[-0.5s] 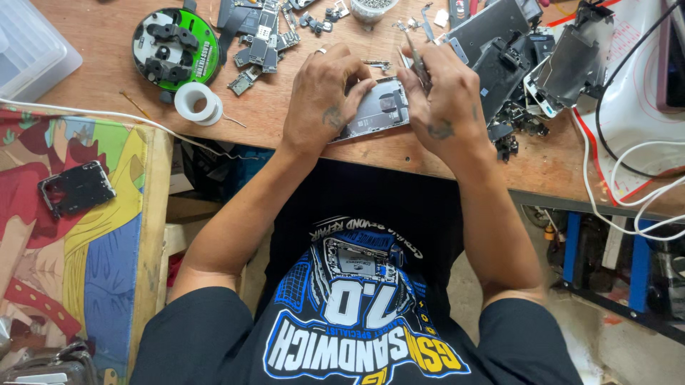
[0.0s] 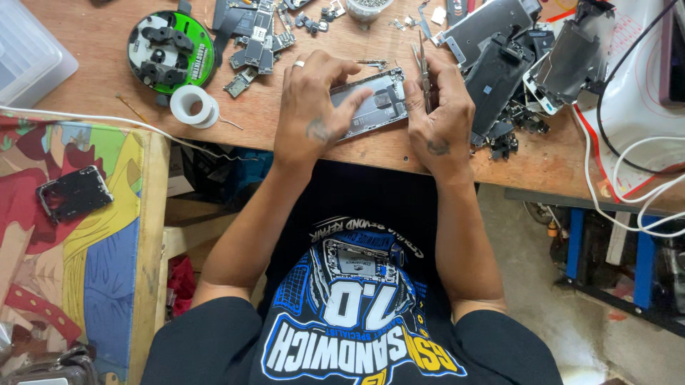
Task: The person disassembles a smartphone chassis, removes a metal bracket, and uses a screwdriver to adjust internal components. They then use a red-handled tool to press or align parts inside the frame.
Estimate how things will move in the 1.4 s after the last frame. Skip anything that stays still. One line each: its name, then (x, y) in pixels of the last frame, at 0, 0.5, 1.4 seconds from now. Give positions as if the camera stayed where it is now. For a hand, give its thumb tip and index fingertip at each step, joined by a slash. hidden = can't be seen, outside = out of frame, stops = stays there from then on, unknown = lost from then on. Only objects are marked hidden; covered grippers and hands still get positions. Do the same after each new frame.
metal tweezers: (424, 73) (407, 80) (405, 82)
left hand: (374, 94)/(359, 71) (375, 134)/(363, 92) (374, 134)/(360, 95)
right hand: (410, 77)/(420, 50) (403, 90)/(407, 63) (402, 93)/(406, 66)

